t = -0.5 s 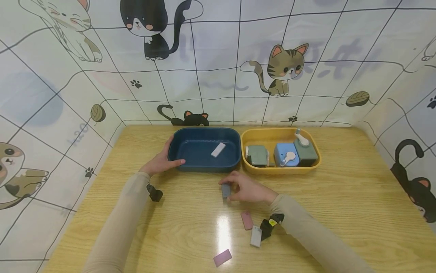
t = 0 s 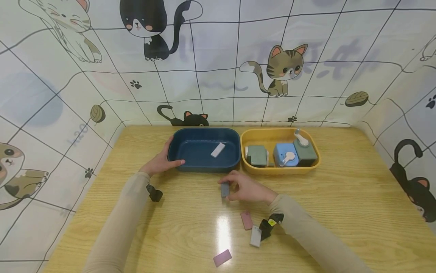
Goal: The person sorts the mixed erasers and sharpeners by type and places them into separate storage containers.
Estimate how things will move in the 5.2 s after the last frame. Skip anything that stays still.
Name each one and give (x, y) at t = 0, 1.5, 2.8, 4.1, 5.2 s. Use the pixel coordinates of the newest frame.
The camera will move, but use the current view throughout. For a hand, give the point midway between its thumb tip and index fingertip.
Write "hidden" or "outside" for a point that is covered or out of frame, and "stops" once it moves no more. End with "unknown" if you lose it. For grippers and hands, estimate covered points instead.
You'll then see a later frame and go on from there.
gray-blue eraser: (225, 190) (218, 183) (214, 178) (216, 160) (222, 157)
right hand: (225, 192) (217, 184) (213, 179) (216, 161) (223, 157)

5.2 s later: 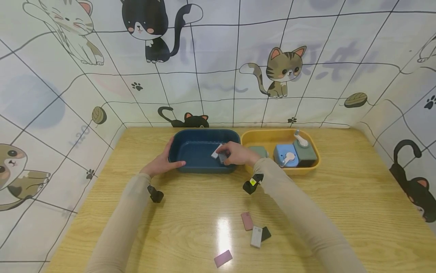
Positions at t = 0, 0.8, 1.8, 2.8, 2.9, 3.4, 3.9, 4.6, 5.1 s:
right hand: (223, 158) (220, 160) (225, 165) (238, 179) (239, 182) (248, 198) (251, 206) (245, 218) (245, 225)

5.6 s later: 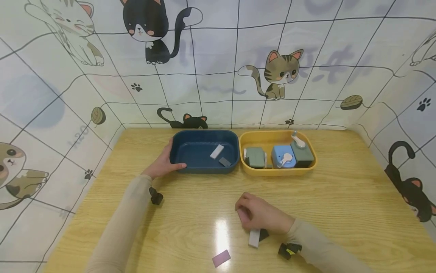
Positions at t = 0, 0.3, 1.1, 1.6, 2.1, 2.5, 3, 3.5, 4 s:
pink eraser: (243, 217) (241, 211) (237, 199) (232, 193) (228, 188) (222, 180) (219, 173) (217, 165) (215, 158)
right hand: (242, 217) (240, 211) (236, 200) (231, 193) (227, 188) (220, 180) (217, 174) (216, 165) (213, 158)

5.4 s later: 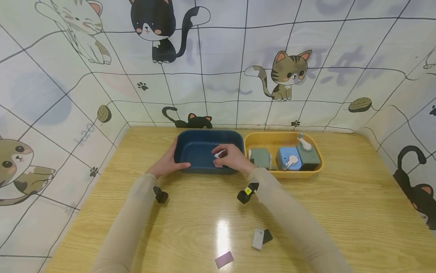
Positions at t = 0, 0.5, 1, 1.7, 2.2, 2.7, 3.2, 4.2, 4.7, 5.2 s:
white eraser: (258, 240) (258, 240) (258, 240) (258, 240) (258, 240) (258, 240) (258, 240) (258, 239) (256, 236) (253, 225)
black eraser: (268, 237) (268, 237) (268, 237) (268, 237) (268, 237) (268, 237) (268, 237) (268, 237) (265, 232) (256, 231)
right hand: (215, 158) (217, 159) (223, 163) (231, 175) (238, 190) (244, 200) (254, 212) (261, 243) (259, 239) (255, 228)

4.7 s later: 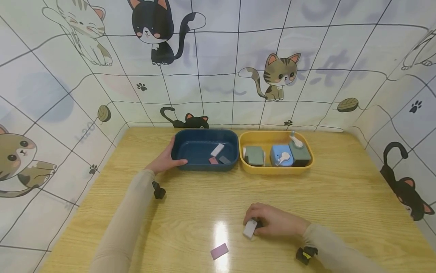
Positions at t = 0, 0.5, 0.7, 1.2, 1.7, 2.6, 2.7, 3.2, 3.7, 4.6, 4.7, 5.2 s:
white eraser: (250, 228) (247, 218) (246, 215) (245, 206) (245, 201) (237, 193) (236, 192) (229, 189) (220, 183) (212, 174) (211, 173) (207, 169)
right hand: (252, 230) (248, 221) (248, 217) (246, 209) (247, 202) (240, 195) (238, 194) (232, 190) (223, 185) (215, 176) (214, 175) (210, 171)

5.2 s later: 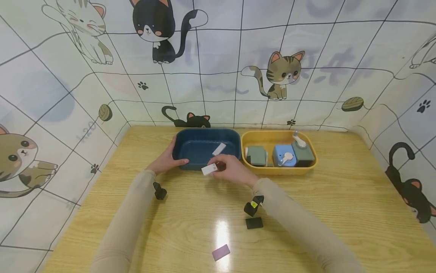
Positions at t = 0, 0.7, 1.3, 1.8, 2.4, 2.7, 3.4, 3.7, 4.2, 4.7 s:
white eraser: (209, 169) (205, 160) (203, 153) (203, 148) (202, 151) (204, 156) stops
right hand: (212, 171) (208, 161) (205, 154) (205, 149) (204, 152) (205, 152) (208, 151) (211, 152) (213, 157) (214, 163)

